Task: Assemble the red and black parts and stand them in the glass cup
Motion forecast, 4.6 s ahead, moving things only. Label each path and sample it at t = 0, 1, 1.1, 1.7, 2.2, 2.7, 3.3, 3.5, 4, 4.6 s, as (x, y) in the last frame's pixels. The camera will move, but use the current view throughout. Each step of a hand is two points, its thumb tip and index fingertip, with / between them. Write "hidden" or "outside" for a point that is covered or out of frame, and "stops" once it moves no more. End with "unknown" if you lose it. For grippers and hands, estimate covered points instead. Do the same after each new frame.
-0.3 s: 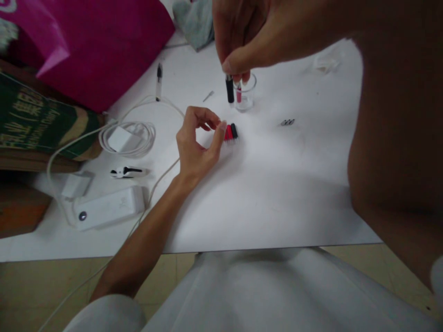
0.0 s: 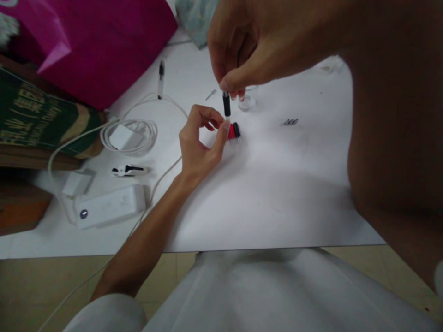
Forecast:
black pen grip with metal tip: (227, 105) (225, 112) (224, 112) (223, 115) (220, 112) (220, 108) (219, 106) (218, 104) (214, 96) (213, 97)
left hand: (229, 125)/(223, 120) (235, 127)/(224, 119) (235, 128)/(224, 119) (234, 132)/(216, 118) (232, 125)/(217, 115) (231, 122)/(219, 109) (229, 123)/(217, 108) (227, 119)/(217, 106) (221, 112)/(215, 109) (222, 111)/(218, 110)
right hand: (243, 83)/(223, 91) (240, 91)/(222, 102) (238, 92)/(221, 103) (233, 96)/(224, 104) (229, 92)/(222, 99) (229, 86)/(218, 96) (219, 101)/(221, 103) (220, 98)/(218, 97) (217, 83)/(205, 81) (215, 86)/(207, 84)

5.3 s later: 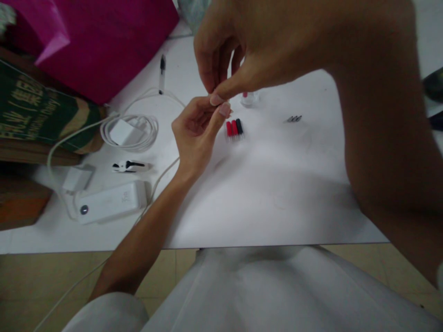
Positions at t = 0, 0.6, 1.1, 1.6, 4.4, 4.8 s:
black pen grip with metal tip: (215, 93) (213, 96) hidden hidden hidden (258, 3)
left hand: (229, 107)/(222, 107) (218, 101)/(215, 108) unknown
right hand: (221, 98)/(218, 94) (207, 148)/(174, 108) (187, 152)/(188, 137) (141, 122)/(173, 127) unknown

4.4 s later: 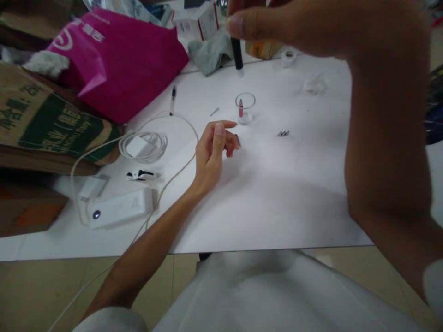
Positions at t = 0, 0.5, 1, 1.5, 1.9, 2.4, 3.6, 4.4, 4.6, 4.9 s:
black pen grip with metal tip: hidden (244, 60) (246, 80) (245, 89) (245, 98) (244, 102) (244, 107) stops
left hand: (221, 126)/(236, 128) (222, 124)/(235, 128) (223, 123)/(235, 129) (225, 123)/(235, 129) (226, 124)/(235, 129) (229, 125)/(235, 130) (233, 127)/(237, 133) stops

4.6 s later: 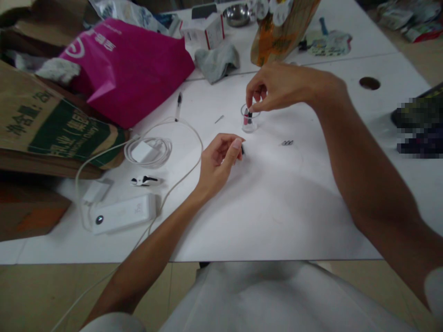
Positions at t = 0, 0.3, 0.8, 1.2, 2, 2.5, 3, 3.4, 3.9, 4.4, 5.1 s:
left hand: (243, 141)/(244, 144) (243, 141)/(243, 145) (244, 142)/(243, 145) (244, 142)/(243, 145) (245, 142)/(243, 145) (245, 143)/(244, 145) (246, 143)/(243, 145) (245, 143)/(243, 145) (246, 143)/(243, 145) (244, 142)/(242, 145) (238, 136)/(234, 139)
right hand: (250, 114)/(251, 112) (252, 115)/(249, 113) (252, 114)/(252, 113) (252, 116)/(248, 114) (252, 116)/(249, 113) (250, 117)/(250, 114) (253, 115)/(250, 113) (256, 111)/(252, 109) (256, 111)/(252, 108) (255, 109)/(252, 104) (259, 93)/(254, 89)

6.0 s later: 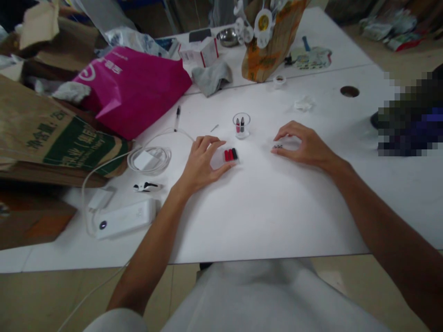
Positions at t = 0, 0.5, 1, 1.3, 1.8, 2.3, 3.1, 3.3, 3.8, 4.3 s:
red pen grip: (226, 155) (226, 155) (227, 156) (226, 156) (225, 156) (224, 150) (233, 151) (241, 155) (248, 160) (249, 160)
metal pen tip cone: (274, 148) (274, 146) (274, 144) (274, 143) (274, 142) (274, 140) (267, 142) (260, 148) (256, 156) (257, 158)
left hand: (235, 166)/(227, 145) (232, 166)/(227, 147) (232, 166)/(228, 152) (232, 166)/(227, 152) (232, 167)/(227, 151) (234, 162)/(223, 144) (230, 159)/(236, 147) (237, 162)/(240, 155) (241, 167)/(246, 160) (241, 168)/(248, 159)
right hand: (272, 152)/(276, 144) (273, 151)/(273, 148) (275, 149)/(274, 148) (275, 147)/(276, 146) (274, 146)/(276, 145) (273, 146)/(276, 143) (268, 147)/(268, 143) (262, 154)/(262, 150) (257, 163)/(256, 159) (256, 164)/(255, 161)

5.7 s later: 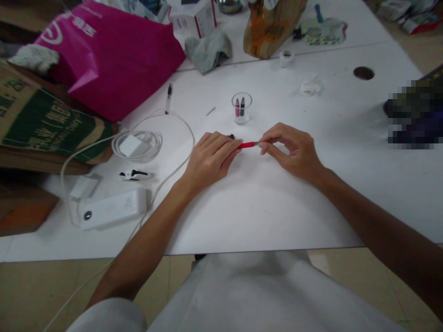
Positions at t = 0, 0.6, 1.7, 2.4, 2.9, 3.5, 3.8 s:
red pen grip: (247, 145) (247, 144) (249, 147) (250, 147) (251, 147) (246, 142) (224, 129)
metal pen tip cone: (258, 143) (257, 142) (258, 145) (259, 146) (259, 145) (256, 140) (231, 119)
left hand: (240, 153)/(244, 145) (240, 152)/(244, 144) (241, 154)/(246, 147) (241, 154)/(247, 148) (241, 155)/(248, 148) (240, 151)/(242, 142) (234, 143)/(230, 130)
right hand: (259, 148)/(260, 147) (260, 150)/(259, 144) (261, 147)/(264, 154) (260, 145)/(263, 155) (260, 143)/(263, 154) (257, 143)/(258, 139) (233, 121)/(235, 119)

